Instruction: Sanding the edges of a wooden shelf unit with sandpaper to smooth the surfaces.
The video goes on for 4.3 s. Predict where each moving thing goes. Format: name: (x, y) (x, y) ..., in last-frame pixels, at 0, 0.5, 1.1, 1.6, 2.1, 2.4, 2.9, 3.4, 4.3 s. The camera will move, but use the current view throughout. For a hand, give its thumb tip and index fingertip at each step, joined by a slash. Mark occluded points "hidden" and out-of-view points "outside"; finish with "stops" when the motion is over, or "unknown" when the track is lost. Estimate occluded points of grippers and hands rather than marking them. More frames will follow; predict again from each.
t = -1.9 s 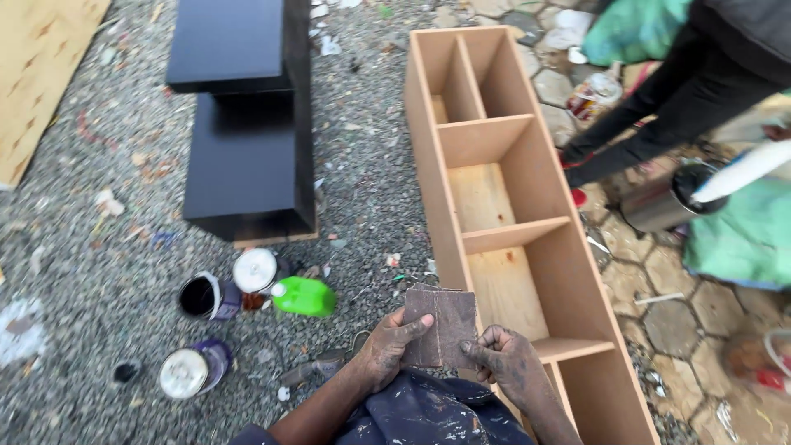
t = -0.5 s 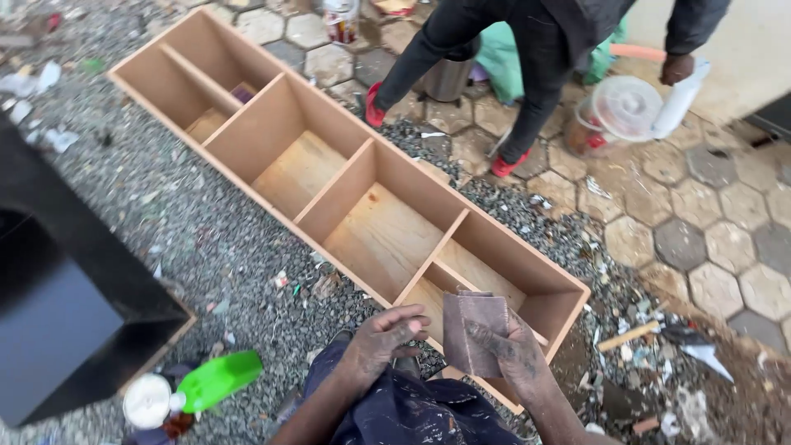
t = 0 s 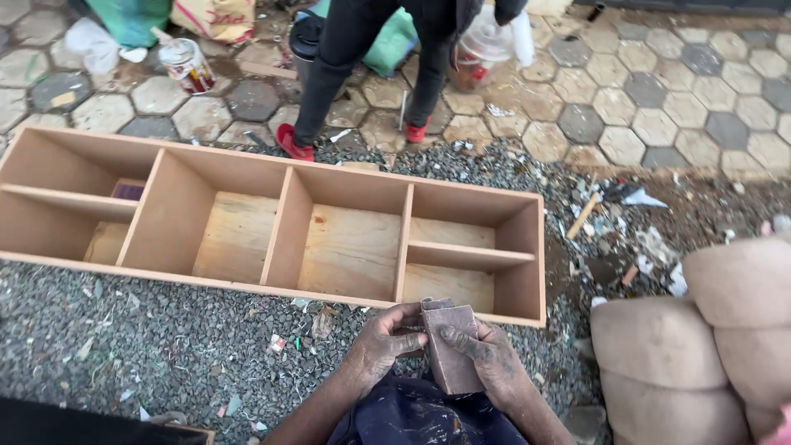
folded brown sandpaper sheet: (452, 347) (503, 402) (725, 384) (728, 333) (711, 312) (727, 253) (783, 209) (767, 192) hidden
left hand: (428, 341)/(430, 310) (481, 378)/(483, 352) (564, 307)/(558, 305) (559, 270)/(558, 281) (577, 244)/(577, 245) (621, 228)/(613, 225) (757, 198)/(742, 193) (745, 181)/(731, 182) (522, 185)/(516, 192)
right hand: (442, 329)/(430, 326) (503, 379)/(491, 360) (735, 368)/(723, 358) (738, 320)/(720, 307) (720, 298)/(714, 294) (746, 237)/(719, 234) outside/(760, 192) (778, 172)/(738, 175) (557, 199)/(547, 197)

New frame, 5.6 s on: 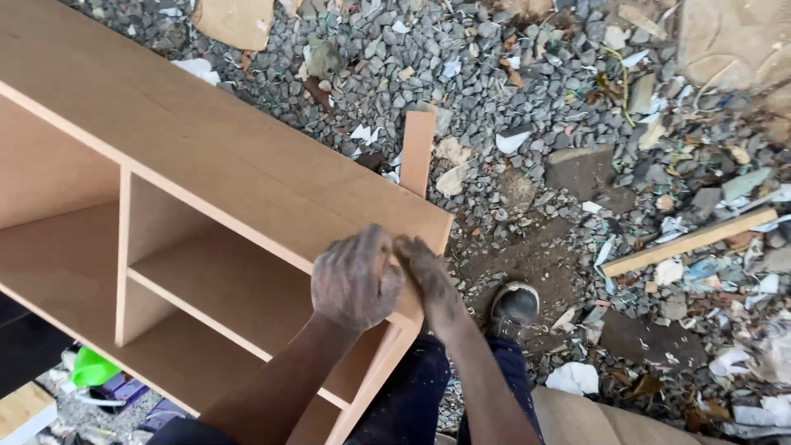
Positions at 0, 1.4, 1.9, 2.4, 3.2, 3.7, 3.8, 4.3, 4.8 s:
folded brown sandpaper sheet: hidden hidden hidden hidden (428, 342) hidden hidden hidden (447, 305)
left hand: (403, 256)/(389, 246) (388, 263)/(392, 259) (390, 263)/(395, 255) (395, 262)/(391, 266) (409, 274)/(400, 278) (450, 319)/(408, 288) (442, 300)/(409, 286) (420, 285)/(405, 285) (415, 279)/(403, 288)
right hand: (421, 265)/(393, 253) (452, 303)/(439, 262) (432, 323)/(437, 286) (455, 285)/(438, 258) (436, 312)/(416, 297) (464, 238)/(447, 232) (465, 265)/(448, 259) (436, 290)/(438, 263) (457, 266)/(455, 246)

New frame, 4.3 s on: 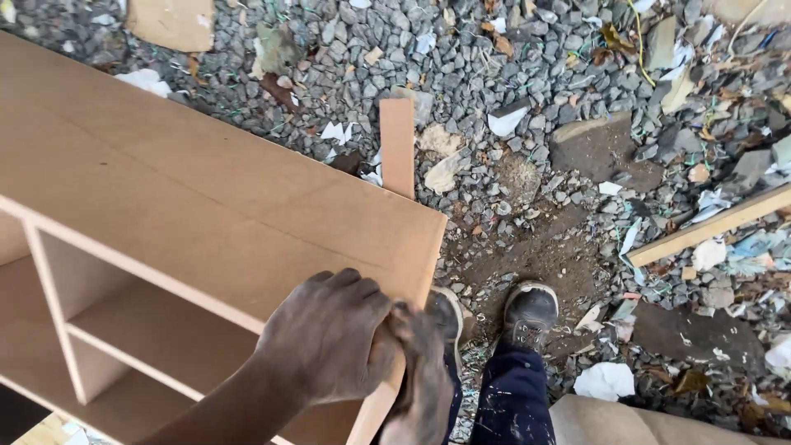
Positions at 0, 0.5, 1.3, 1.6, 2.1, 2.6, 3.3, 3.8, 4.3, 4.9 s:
left hand: (381, 338)/(365, 336) (372, 332)/(357, 346) (409, 312)/(407, 269) (422, 254)/(418, 234) (427, 256)/(415, 230) (422, 259)/(414, 233) (424, 263)/(409, 233) (424, 270)/(401, 235) (391, 261)/(404, 234) (417, 252)/(407, 236)
right hand: (400, 345)/(402, 305) (433, 300)/(431, 271) (454, 226)/(445, 220) (446, 249)/(437, 246) (445, 220)/(440, 218) (447, 211)/(434, 212) (445, 231)/(430, 228) (447, 227)/(428, 225) (436, 251)/(427, 237) (440, 207)/(432, 207)

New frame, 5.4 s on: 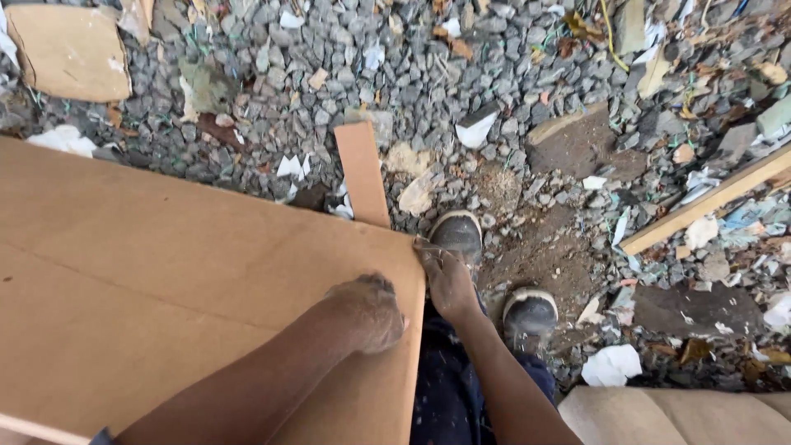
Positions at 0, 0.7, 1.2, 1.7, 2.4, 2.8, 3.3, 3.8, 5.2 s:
left hand: (391, 327)/(386, 294) (403, 331)/(387, 298) (422, 338)/(403, 310) (424, 304)/(422, 282) (415, 298)/(416, 281) (379, 296)/(379, 303) (379, 307)/(372, 320) (382, 322)/(386, 322) outside
right hand: (424, 258)/(412, 257) (432, 301)/(417, 286) (447, 369)/(434, 344) (449, 288)/(436, 265) (444, 297)/(436, 275) (438, 388)/(443, 341) (421, 361)/(420, 321) (443, 324)/(472, 322) (411, 418)/(388, 393)

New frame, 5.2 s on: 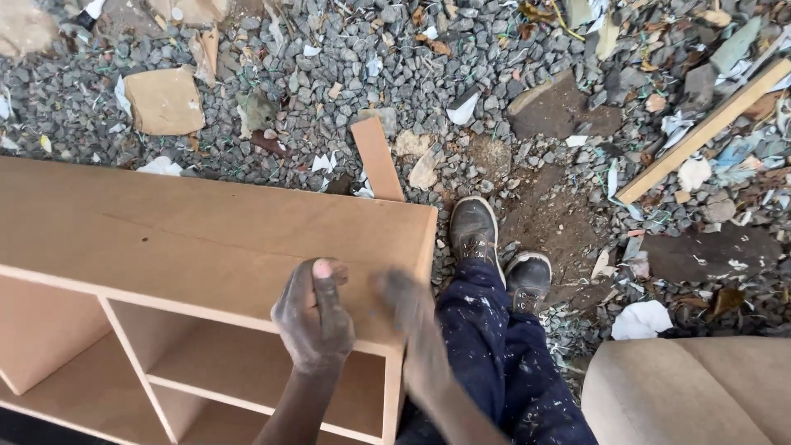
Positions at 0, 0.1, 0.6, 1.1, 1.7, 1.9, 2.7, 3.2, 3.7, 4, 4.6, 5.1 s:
folded brown sandpaper sheet: hidden hidden (428, 324) hidden hidden hidden hidden hidden hidden hidden (420, 287) (420, 295)
left hand: (318, 265)/(343, 272) (328, 262)/(347, 279) (375, 283)/(368, 306) (380, 287)/(369, 311) (379, 293)/(365, 318) (377, 298)/(365, 317) (383, 289)/(366, 325) (378, 288)/(362, 326) (366, 285)/(359, 317) (372, 309)/(363, 262) (378, 296)/(377, 289) (376, 298)/(376, 302)
right hand: (417, 303)/(397, 284) (422, 261)/(400, 243) (434, 285)/(421, 265) (441, 284)/(427, 279) (444, 265)/(436, 258) (435, 304)/(423, 297) (438, 277)/(427, 275) (437, 290)/(433, 285) (430, 261)/(426, 256) (398, 281)/(388, 269) (422, 240)/(413, 241) (435, 259)/(434, 251)

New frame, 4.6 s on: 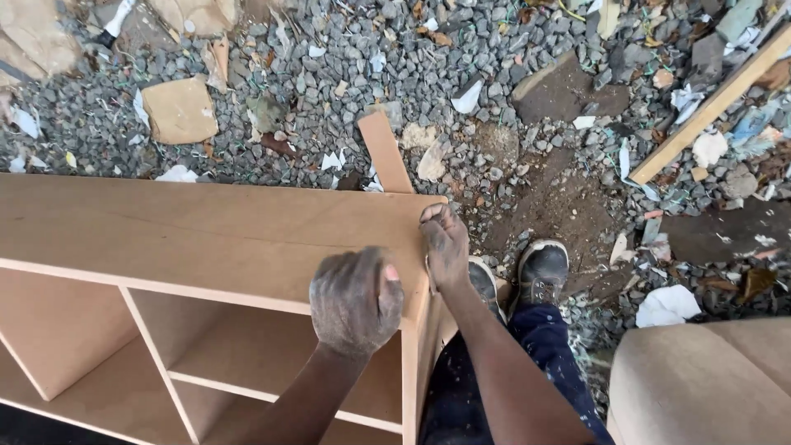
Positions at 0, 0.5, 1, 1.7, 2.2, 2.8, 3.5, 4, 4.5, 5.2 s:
folded brown sandpaper sheet: (430, 272) (431, 280) (427, 312) (420, 381) hidden hidden (422, 348) hidden hidden hidden
left hand: (388, 268)/(388, 266) (386, 271)/(387, 280) (390, 268)/(387, 275) (388, 287)/(357, 236) (379, 268)/(385, 273) (387, 277)/(370, 231) (388, 283)/(374, 235) (387, 269)/(382, 255) (401, 259)/(386, 233) (400, 252)/(389, 233)
right hand: (430, 225)/(421, 227) (443, 243)/(443, 237) (430, 267)/(431, 261) (395, 294)/(397, 301) (429, 272)/(422, 269) (382, 239)/(370, 236) (395, 270)/(377, 257) (402, 327)/(416, 289) (403, 214)/(390, 213) (419, 297)/(406, 280)

